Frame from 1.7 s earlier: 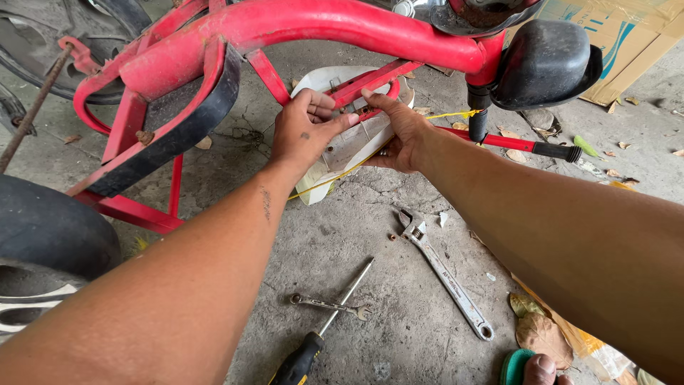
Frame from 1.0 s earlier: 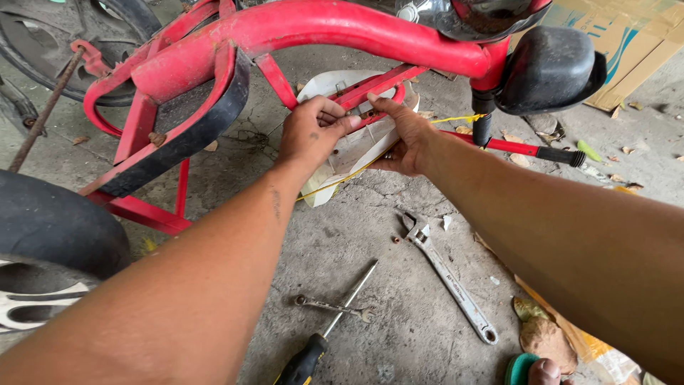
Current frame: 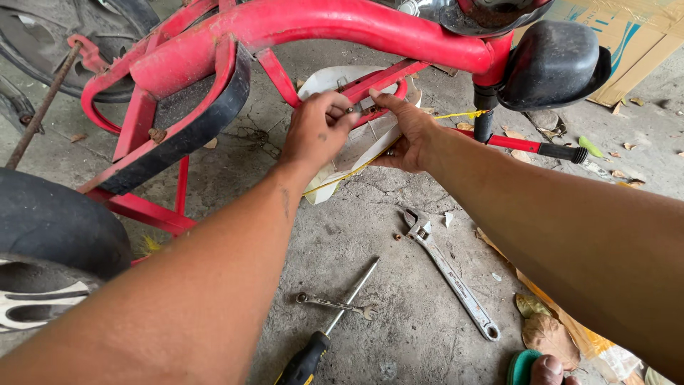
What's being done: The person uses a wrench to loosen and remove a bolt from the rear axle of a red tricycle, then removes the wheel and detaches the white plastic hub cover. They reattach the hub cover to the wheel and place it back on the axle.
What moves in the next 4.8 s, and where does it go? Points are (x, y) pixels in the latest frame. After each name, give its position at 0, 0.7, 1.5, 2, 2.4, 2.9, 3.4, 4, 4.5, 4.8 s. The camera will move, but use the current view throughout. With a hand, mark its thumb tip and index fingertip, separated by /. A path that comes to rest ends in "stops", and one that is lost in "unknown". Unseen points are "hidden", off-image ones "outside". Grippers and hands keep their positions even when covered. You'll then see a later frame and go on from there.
left hand: (355, 117)/(346, 106) (360, 117)/(358, 84) (355, 124)/(370, 107) (350, 120)/(367, 106) (353, 117)/(347, 105) (348, 115)/(349, 106) (352, 115)/(347, 107) (340, 115)/(369, 110) (354, 111)/(352, 103) (352, 114)/(350, 104)

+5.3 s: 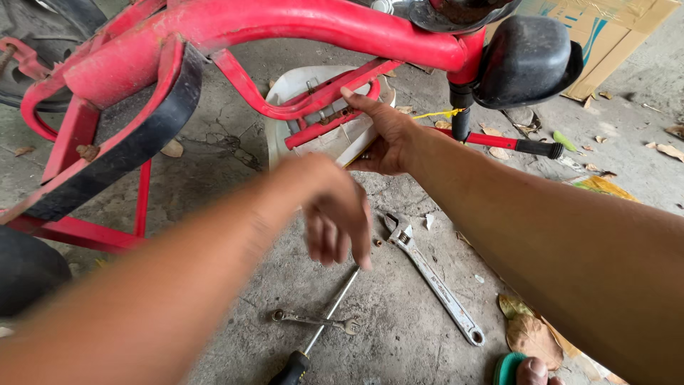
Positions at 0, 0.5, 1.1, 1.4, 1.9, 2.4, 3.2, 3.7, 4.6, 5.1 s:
white plastic seat: (327, 130) (329, 135) (323, 154) (332, 145) stops
left hand: (359, 264)/(349, 256) (383, 246)/(379, 239) (348, 118)/(354, 117) (306, 78)/(308, 69) (312, 85)/(304, 72) (317, 91)/(301, 72) (321, 84)/(311, 75) (318, 88)/(316, 81) (304, 91)/(305, 89) (305, 86)/(312, 73)

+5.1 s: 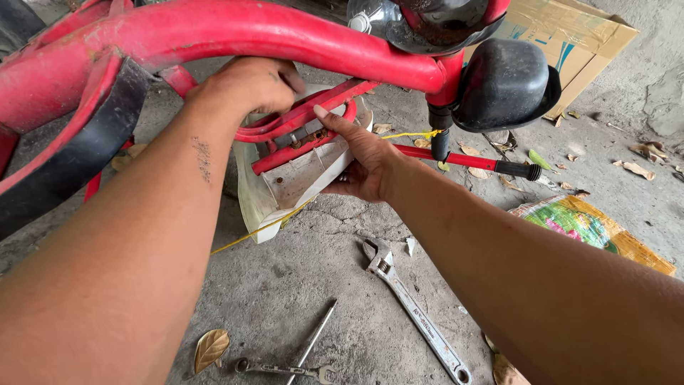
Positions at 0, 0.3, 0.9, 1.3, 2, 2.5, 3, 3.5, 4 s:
left hand: (275, 102)/(283, 88) (282, 101)/(281, 97) (272, 101)/(277, 90) (281, 94)/(277, 82) (284, 96)/(273, 70) (280, 96)/(278, 97) (288, 94)/(281, 102) (283, 91)/(283, 80) (281, 95)/(275, 97)

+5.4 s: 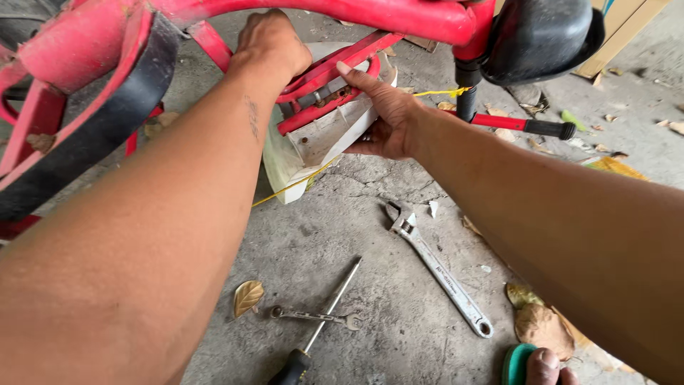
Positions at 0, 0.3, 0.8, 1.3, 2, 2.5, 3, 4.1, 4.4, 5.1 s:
small combination wrench: (315, 317) (315, 317) (315, 317) (315, 317) (315, 317) (315, 317) (310, 311) (304, 117) (304, 113) (300, 117)
left hand: (299, 54)/(287, 39) (306, 63)/(297, 66) (303, 58)/(292, 64) (293, 70)/(290, 59) (296, 65)/(307, 58) (370, 149)/(354, 148) (348, 299)/(341, 287) (297, 114)/(303, 139) (297, 117)/(305, 140) (300, 128)/(292, 131)
right hand: (341, 68)/(336, 101) (342, 67)/(336, 102) (339, 69)/(337, 102) (342, 65)/(335, 101) (341, 64)/(333, 102) (343, 63)/(320, 109) (346, 71)/(336, 101) (340, 69)/(339, 102) (341, 62)/(339, 96) (339, 66)/(336, 101)

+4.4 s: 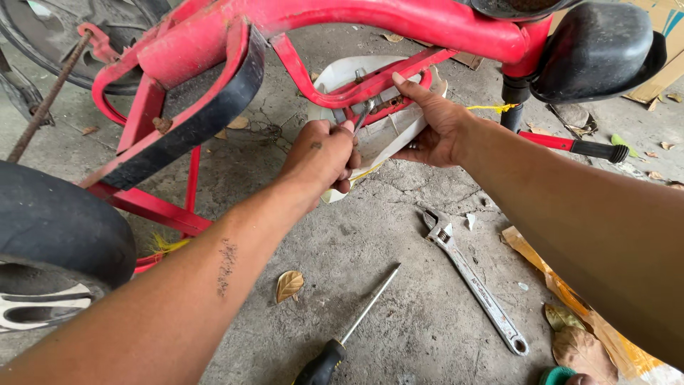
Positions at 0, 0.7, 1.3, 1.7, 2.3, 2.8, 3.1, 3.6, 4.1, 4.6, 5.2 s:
small combination wrench: (359, 122) (353, 125) (322, 78) (347, 119) (359, 128) (366, 120) (357, 130) (338, 106) (367, 119) (370, 115) (369, 111)
left hand: (350, 125)/(354, 147) (351, 136)/(341, 138) (318, 86)/(309, 104) (344, 129)/(340, 135) (354, 144)/(346, 156) (366, 134)/(373, 161) (366, 134)/(360, 154) (332, 118)/(324, 128) (377, 120)/(373, 142) (380, 117)/(381, 142) (379, 115)/(384, 139)

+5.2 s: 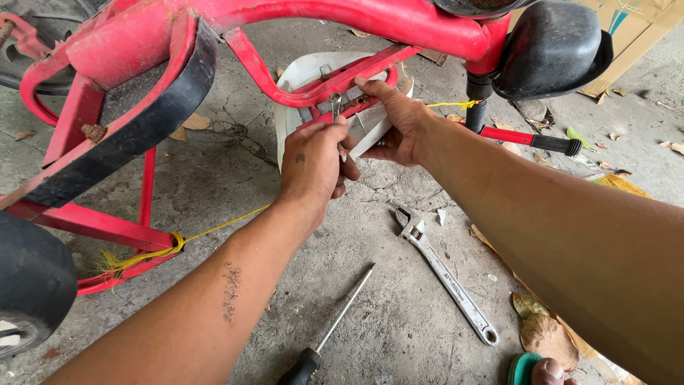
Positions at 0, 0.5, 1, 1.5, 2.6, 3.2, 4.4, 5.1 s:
small combination wrench: (336, 115) (333, 122) (330, 128) (295, 100) (335, 140) (317, 138) (342, 107) (305, 120)
white plastic seat: (338, 113) (338, 108) (336, 124) (334, 131) (337, 125) (335, 129) (335, 115) (342, 118)
left hand: (346, 119)/(352, 143) (356, 116)/(363, 131) (334, 138)/(328, 163) (272, 97)/(280, 117) (337, 150)/(343, 165) (312, 148)/(302, 169) (338, 136)/(354, 128) (317, 105)/(312, 106)

